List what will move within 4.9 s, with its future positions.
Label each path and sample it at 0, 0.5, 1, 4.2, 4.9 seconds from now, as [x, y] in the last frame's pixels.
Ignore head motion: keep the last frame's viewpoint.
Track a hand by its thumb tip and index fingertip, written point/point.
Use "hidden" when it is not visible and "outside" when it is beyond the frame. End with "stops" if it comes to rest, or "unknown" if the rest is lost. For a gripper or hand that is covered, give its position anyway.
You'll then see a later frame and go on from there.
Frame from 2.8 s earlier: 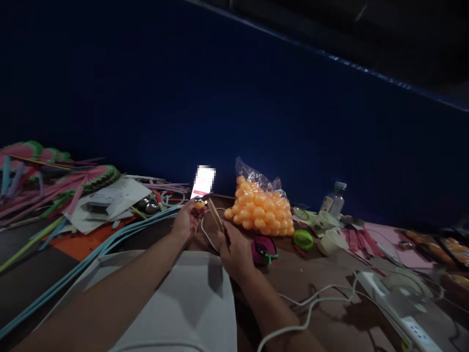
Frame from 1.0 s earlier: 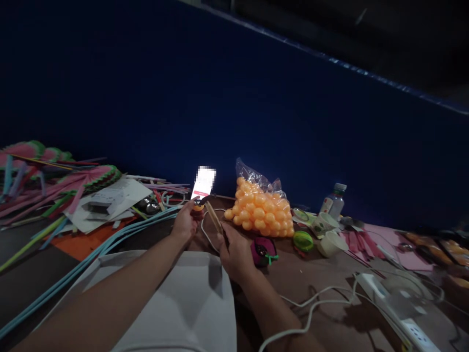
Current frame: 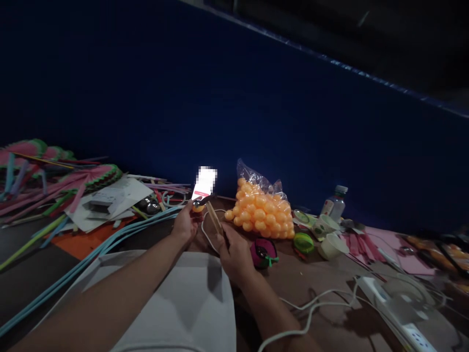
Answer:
wooden-handled hammer: [215, 219] [212, 218] [215, 220] [231, 248] [231, 248]
right hand: [221, 237]/[218, 222] [218, 239]/[214, 224] [218, 240]/[216, 224] [227, 268]/[224, 267] [266, 249]/[263, 250]

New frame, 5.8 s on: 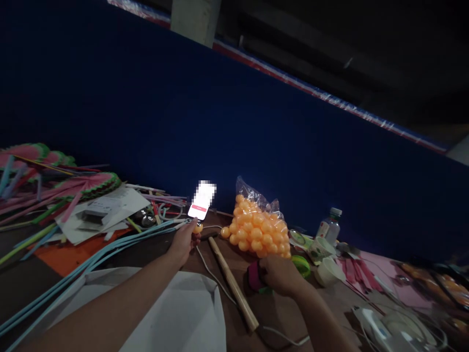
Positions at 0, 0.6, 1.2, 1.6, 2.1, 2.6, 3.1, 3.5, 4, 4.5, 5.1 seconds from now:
small orange ball with shiny metal cap: [198, 228] [199, 227] [200, 222] [207, 225] [210, 227] stops
left hand: [199, 218]/[198, 225] [200, 219]/[199, 223] [198, 217]/[202, 218] [204, 220]/[207, 220] [208, 221]/[210, 222] stops
right hand: [267, 276]/[262, 277] [239, 230]/[239, 226] [213, 228]/[215, 227] stops

